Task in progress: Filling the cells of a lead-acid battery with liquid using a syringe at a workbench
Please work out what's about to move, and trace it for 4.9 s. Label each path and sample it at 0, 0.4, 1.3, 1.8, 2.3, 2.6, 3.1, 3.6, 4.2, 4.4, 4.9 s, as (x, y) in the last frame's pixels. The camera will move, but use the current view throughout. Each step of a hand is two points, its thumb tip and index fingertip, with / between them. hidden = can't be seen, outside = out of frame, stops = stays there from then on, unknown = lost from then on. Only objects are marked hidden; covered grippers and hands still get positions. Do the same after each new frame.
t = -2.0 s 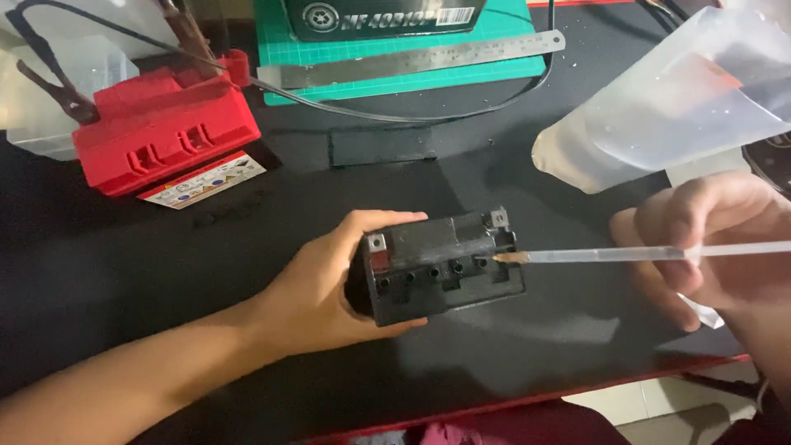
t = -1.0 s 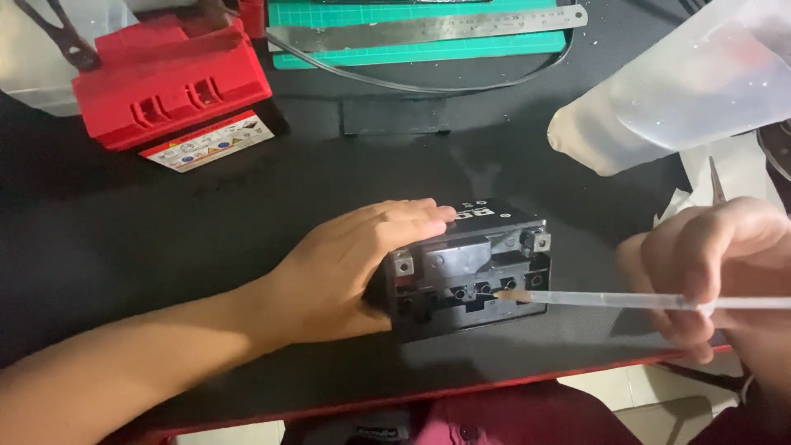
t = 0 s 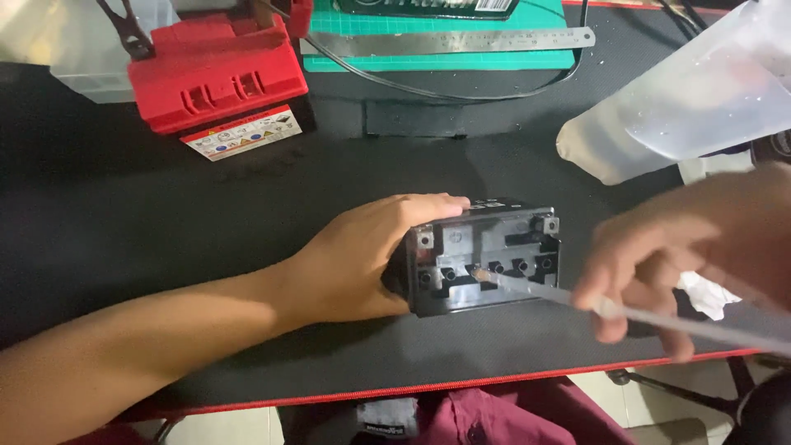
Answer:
small black lead-acid battery: (480, 258) (479, 243) (479, 234) stops
thin clear plastic syringe: (593, 303) (583, 244) (562, 213) (563, 211) (560, 214) (563, 208) (557, 207) (541, 218) (540, 219) (537, 219) (533, 220)
left hand: (442, 300)/(455, 206) (441, 301)/(449, 194) stops
right hand: (705, 327)/(597, 295) (790, 237)/(562, 239) (738, 132)/(540, 202) (734, 125)/(545, 208) (720, 142)/(550, 205) (692, 142)/(548, 200) (654, 151)/(552, 198) (622, 178)/(549, 209) (617, 186)/(546, 203) (607, 183)/(548, 203) (593, 192)/(541, 207)

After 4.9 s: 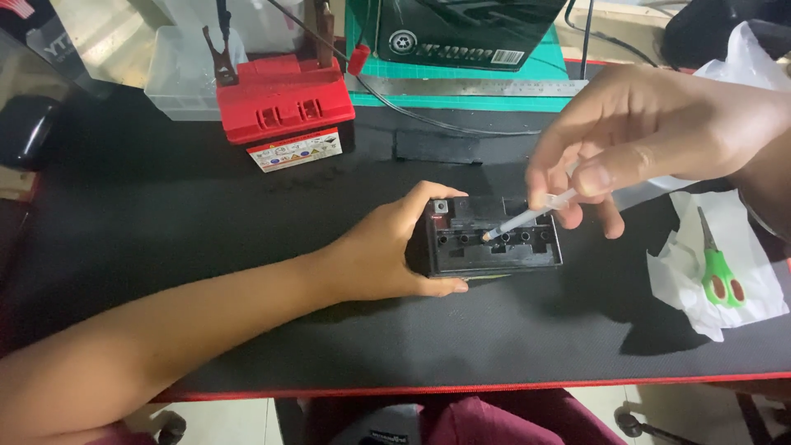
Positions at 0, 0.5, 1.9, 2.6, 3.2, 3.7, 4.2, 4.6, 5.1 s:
thin clear plastic syringe: (535, 213) (530, 219) hidden (784, 111) hidden hidden hidden hidden (771, 112)
left hand: (458, 295)/(464, 201) (460, 293)/(464, 202) (450, 319)/(454, 211) (751, 117)/(761, 85) (766, 115)/(746, 117) (739, 117)/(723, 108) (752, 129)/(723, 102) (733, 137)/(706, 116) (732, 136)/(705, 131)
right hand: (581, 186)/(542, 205) (572, 199)/(542, 210) unknown

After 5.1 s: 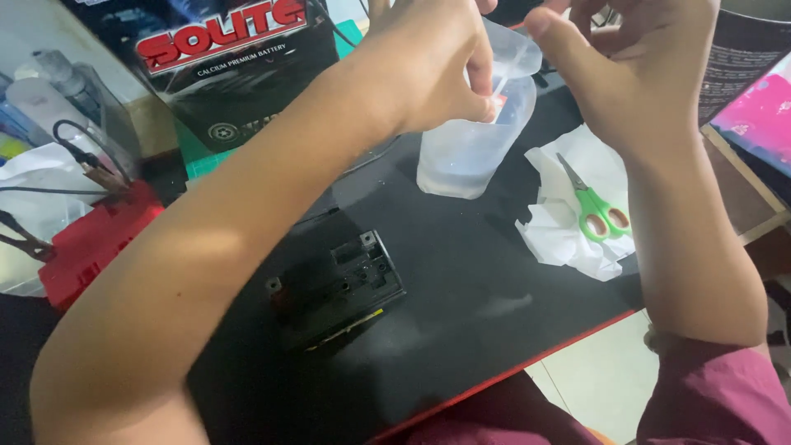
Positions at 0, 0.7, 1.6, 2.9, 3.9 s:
thin clear plastic syringe: (502, 84) hidden (511, 86) (520, 75) hidden
right hand: outside/(562, 20) (554, 17)/(543, 35) (525, 58)/(522, 66) (563, 10)/(566, 40) (549, 25)/(544, 31)

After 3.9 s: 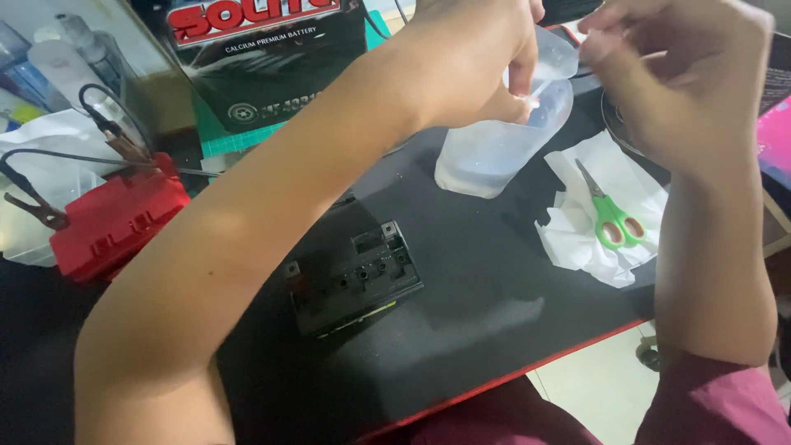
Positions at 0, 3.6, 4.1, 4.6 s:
thin clear plastic syringe: hidden (553, 46) (561, 37) (596, 45)
right hand: (594, 28)/(588, 33) (536, 67)/(557, 61) (537, 56)/(556, 64) (628, 43)/(591, 67)

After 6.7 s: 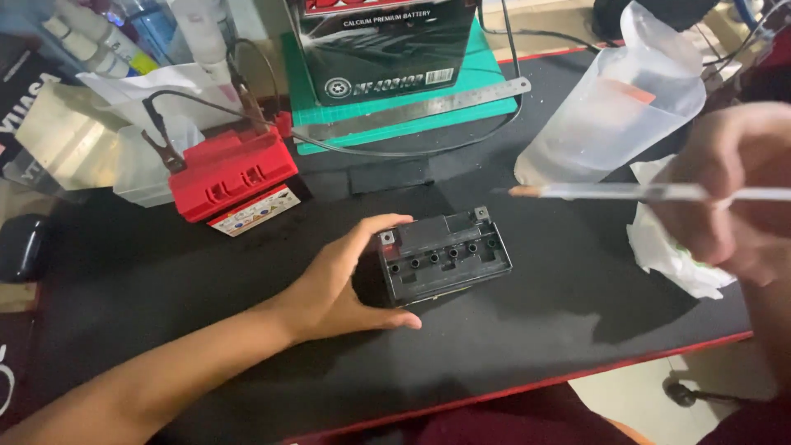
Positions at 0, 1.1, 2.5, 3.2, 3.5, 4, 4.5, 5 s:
thin clear plastic syringe: (643, 192) (489, 252) (443, 250) (443, 251) (442, 251) (439, 252) stops
right hand: (735, 244)/(718, 193) (592, 246)/(490, 256) (482, 241)/(458, 260) (484, 243)/(463, 258) (482, 242)/(462, 256) (471, 244)/(459, 255) (468, 248)/(460, 252) (462, 245)/(461, 249)

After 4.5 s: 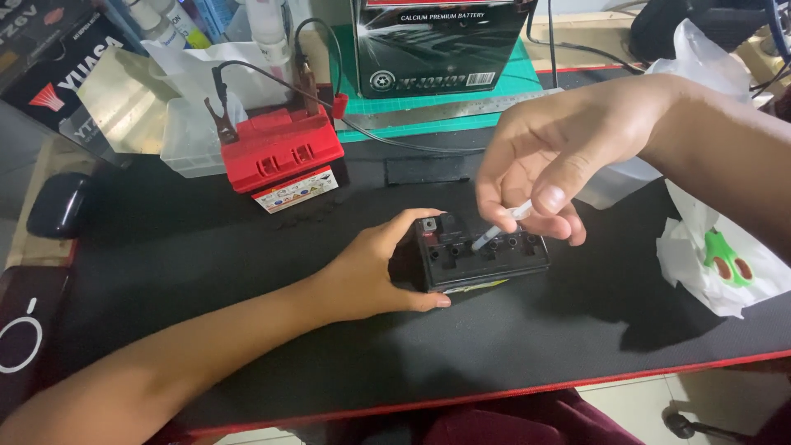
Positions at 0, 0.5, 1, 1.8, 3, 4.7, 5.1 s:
thin clear plastic syringe: (503, 224) (499, 225) (497, 225) (494, 226) (492, 230) hidden (781, 64)
left hand: (443, 308)/(445, 216) (443, 306)/(444, 215) (442, 306)/(445, 215) (443, 307)/(446, 216) (444, 306)/(446, 217) (482, 148)/(514, 114) (703, 141)/(719, 90)
right hand: (544, 217)/(517, 232) (535, 216)/(518, 229) (528, 216)/(516, 228) (523, 217)/(515, 226) (520, 229)/(524, 229) unknown

